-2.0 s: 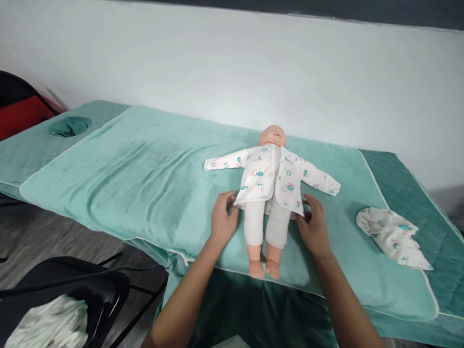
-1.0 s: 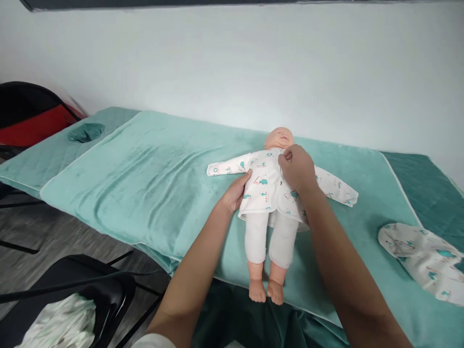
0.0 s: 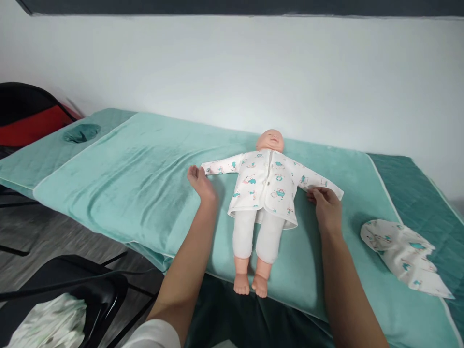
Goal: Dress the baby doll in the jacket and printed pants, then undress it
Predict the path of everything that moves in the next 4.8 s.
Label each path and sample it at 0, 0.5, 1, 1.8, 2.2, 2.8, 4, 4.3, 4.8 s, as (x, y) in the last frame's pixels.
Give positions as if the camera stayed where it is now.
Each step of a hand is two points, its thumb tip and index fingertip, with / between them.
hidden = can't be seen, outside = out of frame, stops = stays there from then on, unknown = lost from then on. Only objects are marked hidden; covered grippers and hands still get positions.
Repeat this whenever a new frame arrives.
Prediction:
baby doll: (262, 201) (262, 201) (262, 201) (262, 201) (264, 201) (268, 189) stops
white printed baby jacket: (265, 181) (266, 180) (268, 180) (266, 180) (267, 180) (272, 170) stops
left hand: (201, 168)/(196, 165) (229, 179)/(231, 183) (236, 183)/(231, 194) (235, 182)/(233, 192) (243, 173)/(250, 178) (253, 162)/(261, 165) (208, 158)/(209, 155) (209, 161)/(203, 155) (228, 181)/(230, 174)
right hand: (313, 189)/(312, 188) (334, 194)/(337, 192) (335, 188)/(341, 186) (340, 190)/(345, 183) (297, 185)/(292, 186) (293, 171)/(292, 173) (345, 177)/(344, 172) (347, 180)/(360, 174) (288, 212)/(295, 194)

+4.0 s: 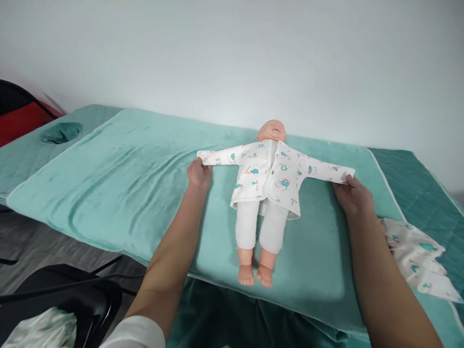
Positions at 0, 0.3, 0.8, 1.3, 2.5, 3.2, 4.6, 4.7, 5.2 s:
white printed baby jacket: (269, 172) (269, 172) (272, 182) stops
white printed baby pants: (416, 256) (416, 256) (416, 256) (416, 256) (416, 256) (359, 270) hidden hidden hidden
left hand: (202, 158)/(203, 154) (203, 161)/(196, 155) (223, 183)/(226, 175) (238, 210)/(238, 196) (233, 203)/(233, 203) (235, 236)/(237, 229) unknown
right hand: (347, 175)/(346, 170) (350, 178)/(363, 172) (289, 216)/(297, 196) (299, 218)/(303, 205) (302, 222)/(305, 210) (381, 271)/(379, 255) unknown

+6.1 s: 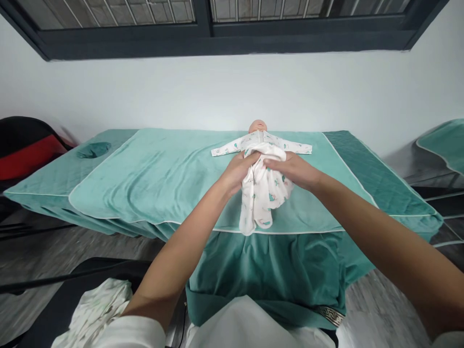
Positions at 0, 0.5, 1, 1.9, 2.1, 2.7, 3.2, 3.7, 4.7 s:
white printed baby pants: (262, 186) (261, 188) (266, 185) (266, 202) (265, 197) (270, 185) (265, 170) (259, 171) (257, 164)
left hand: (265, 152)/(266, 152) (264, 160)/(265, 155) (270, 170)/(270, 164) (279, 194)/(279, 188) (275, 185)/(274, 181) (280, 170)/(277, 168) (266, 154)/(265, 153) (260, 158)/(258, 154) (258, 148)/(254, 152)
right hand: (262, 169)/(260, 170) (261, 173)/(253, 172) (279, 153)/(269, 154) (282, 183)/(279, 183) (282, 176)/(279, 178) (282, 168)/(275, 168) (280, 157)/(277, 157) (275, 162)/(276, 155) (259, 156)/(259, 157)

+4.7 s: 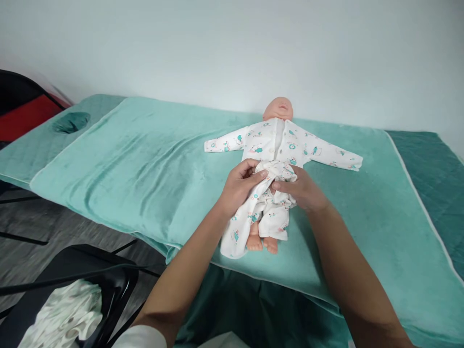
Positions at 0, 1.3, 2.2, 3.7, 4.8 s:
white printed baby pants: (262, 201) (267, 204) (270, 240) (258, 224) (262, 203)
left hand: (270, 172)/(263, 173) (269, 185)/(270, 185) (247, 257)/(249, 257) (236, 194)/(236, 198) (243, 172)/(242, 170)
right hand: (269, 186)/(270, 182) (268, 186)/(266, 182) (261, 223)/(263, 219) (258, 221)/(256, 210) (264, 185)/(262, 184)

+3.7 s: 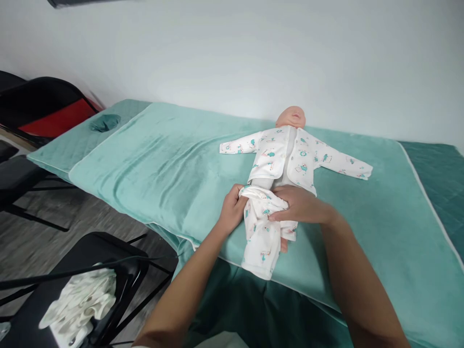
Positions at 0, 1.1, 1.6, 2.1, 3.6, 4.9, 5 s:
white printed baby pants: (265, 224) (270, 205) (265, 212) (265, 208) (271, 209) stops
left hand: (248, 192)/(247, 196) (255, 172)/(254, 171) (252, 196)/(250, 204) (238, 173)/(242, 178) (223, 164)/(223, 166) (248, 184)/(250, 190) (248, 184)/(249, 190)
right hand: (268, 217)/(266, 208) (274, 185)/(272, 184) (267, 207)/(262, 193) (268, 202)/(263, 189) (353, 199)/(350, 191) (305, 198)/(305, 200) (305, 197)/(306, 202)

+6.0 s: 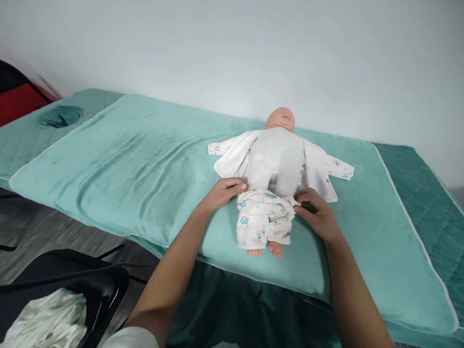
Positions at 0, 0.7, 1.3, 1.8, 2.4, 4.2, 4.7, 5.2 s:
white printed baby pants: (265, 217) (267, 208) (267, 192) (266, 194) (270, 194) stops
left hand: (248, 186)/(242, 196) (250, 174)/(245, 176) (253, 146)/(246, 149) (252, 157)/(248, 165) (253, 167)/(252, 160) (267, 170)/(266, 169) (268, 165)/(267, 162) (265, 167)/(265, 164)
right hand: (293, 208)/(297, 207) (302, 189)/(304, 191) (303, 158)/(306, 162) (291, 181)/(286, 181) (288, 198)/(282, 193) unknown

